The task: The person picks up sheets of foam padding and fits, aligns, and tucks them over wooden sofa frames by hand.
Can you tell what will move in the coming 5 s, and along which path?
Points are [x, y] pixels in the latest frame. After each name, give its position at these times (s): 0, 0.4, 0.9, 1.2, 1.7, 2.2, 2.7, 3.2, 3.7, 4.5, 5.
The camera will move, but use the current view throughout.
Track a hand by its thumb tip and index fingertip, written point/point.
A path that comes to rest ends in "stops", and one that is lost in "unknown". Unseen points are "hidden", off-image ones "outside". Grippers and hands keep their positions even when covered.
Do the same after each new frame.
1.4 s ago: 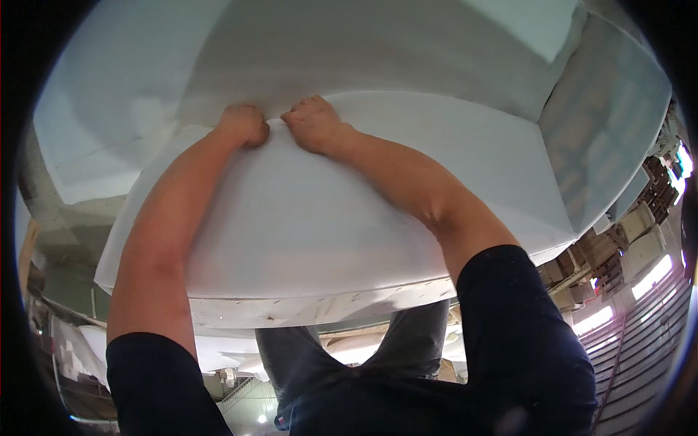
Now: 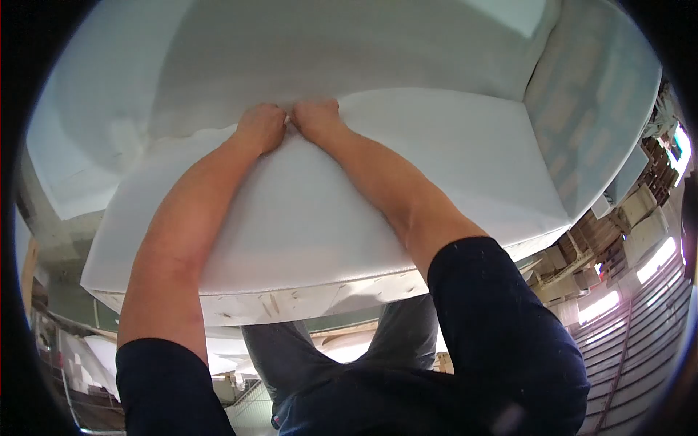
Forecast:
white foam padding sheet: [322, 202] [319, 202] [326, 200] [343, 193] [357, 198] [355, 202] [354, 203] [357, 203] [372, 205] [367, 203] [379, 206]
left hand: [282, 123]/[275, 124] [279, 130]/[274, 129] [274, 134]/[270, 134] [315, 123]/[309, 113] [331, 131]/[325, 109] [332, 133]/[330, 116] [341, 131]/[333, 122] [337, 127]/[324, 121] [362, 130]/[351, 124] [388, 131]/[380, 123] [398, 130]/[385, 129]
right hand: [299, 121]/[301, 120] [297, 123]/[298, 121] [299, 130]/[300, 125] [367, 113]/[360, 99] [359, 114]/[359, 106] [352, 125]/[352, 116] [348, 120]/[350, 120] [380, 118]/[384, 115] [382, 124]/[386, 126] [402, 121]/[399, 117] [398, 132]/[398, 133]

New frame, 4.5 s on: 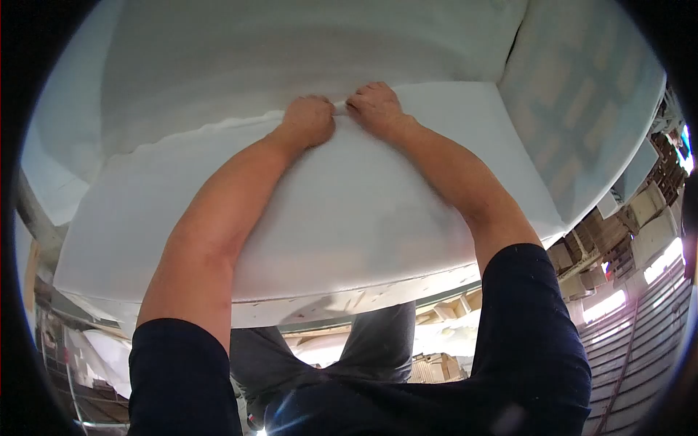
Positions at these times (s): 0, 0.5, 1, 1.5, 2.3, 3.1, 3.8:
white foam padding sheet: [311, 203] [330, 205] [363, 198] [392, 199] [386, 212] [378, 209] [374, 211]
left hand: [329, 122]/[325, 113] [346, 119]/[337, 120] [386, 134]/[372, 126] [452, 161]/[439, 141] [427, 130]/[412, 113] [411, 131]/[392, 124] [405, 133]/[388, 120]
right hand: [350, 109]/[348, 104] [351, 121]/[355, 122] [423, 137]/[421, 122] [503, 169]/[508, 169] [425, 123]/[421, 107] [435, 125]/[436, 128] [449, 124]/[452, 125]

